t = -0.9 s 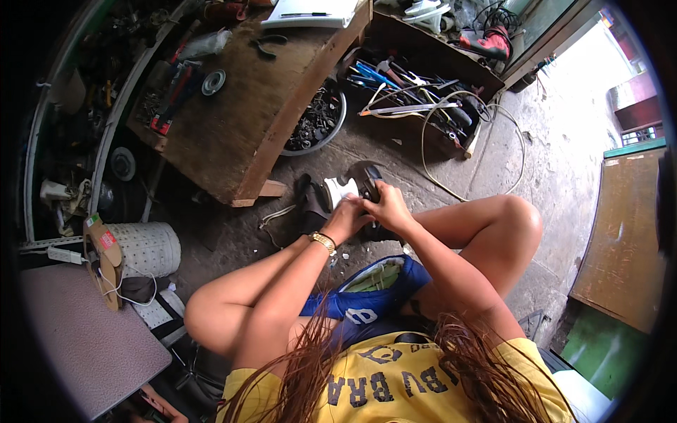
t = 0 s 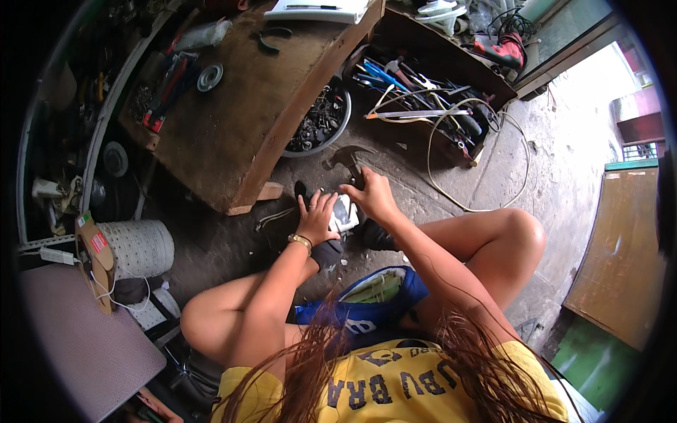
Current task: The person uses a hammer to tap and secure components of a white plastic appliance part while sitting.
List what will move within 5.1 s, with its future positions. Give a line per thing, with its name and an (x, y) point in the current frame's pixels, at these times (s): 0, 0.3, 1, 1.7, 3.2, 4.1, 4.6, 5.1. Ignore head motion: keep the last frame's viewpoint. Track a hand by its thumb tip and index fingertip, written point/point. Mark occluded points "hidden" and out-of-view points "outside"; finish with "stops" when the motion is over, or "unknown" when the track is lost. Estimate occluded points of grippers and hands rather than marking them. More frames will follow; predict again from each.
claw hammer: (358, 177) (359, 185) (381, 164) (414, 124) (379, 181) (380, 178) (402, 135) (405, 126)
small metal punch rod: hidden (342, 206) (347, 197) (346, 198) (342, 194) (356, 198) (345, 199) (345, 202)
left hand: (338, 235)/(335, 197) (347, 215)/(347, 205) (345, 202)/(345, 198) (344, 203)/(345, 201) (341, 205)/(340, 201) (348, 206)/(348, 202) (343, 211)/(342, 208) (346, 215)/(345, 212)
right hand: (342, 188)/(361, 184) (341, 195)/(360, 192) (372, 168)/(381, 173) (410, 136)/(416, 139) (378, 187)/(387, 185) (387, 175)/(390, 174) (399, 146)/(404, 148) (388, 152)/(398, 152)

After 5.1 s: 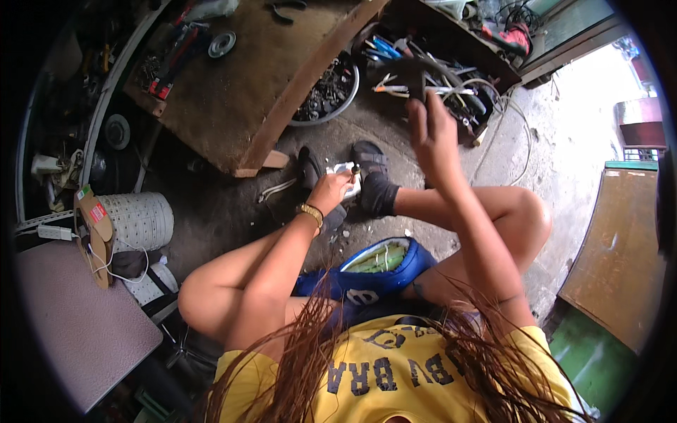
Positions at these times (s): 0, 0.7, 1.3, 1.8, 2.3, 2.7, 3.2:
claw hammer: (421, 95) (378, 158) (368, 164) (366, 174) (389, 124) (401, 125) (394, 43)
right hand: (404, 118)/(413, 119) (379, 169)/(387, 164) (374, 169)/(380, 161) (377, 172)/(381, 166) (386, 144)/(396, 139) (396, 137)/(405, 133) (357, 89)/(363, 87)

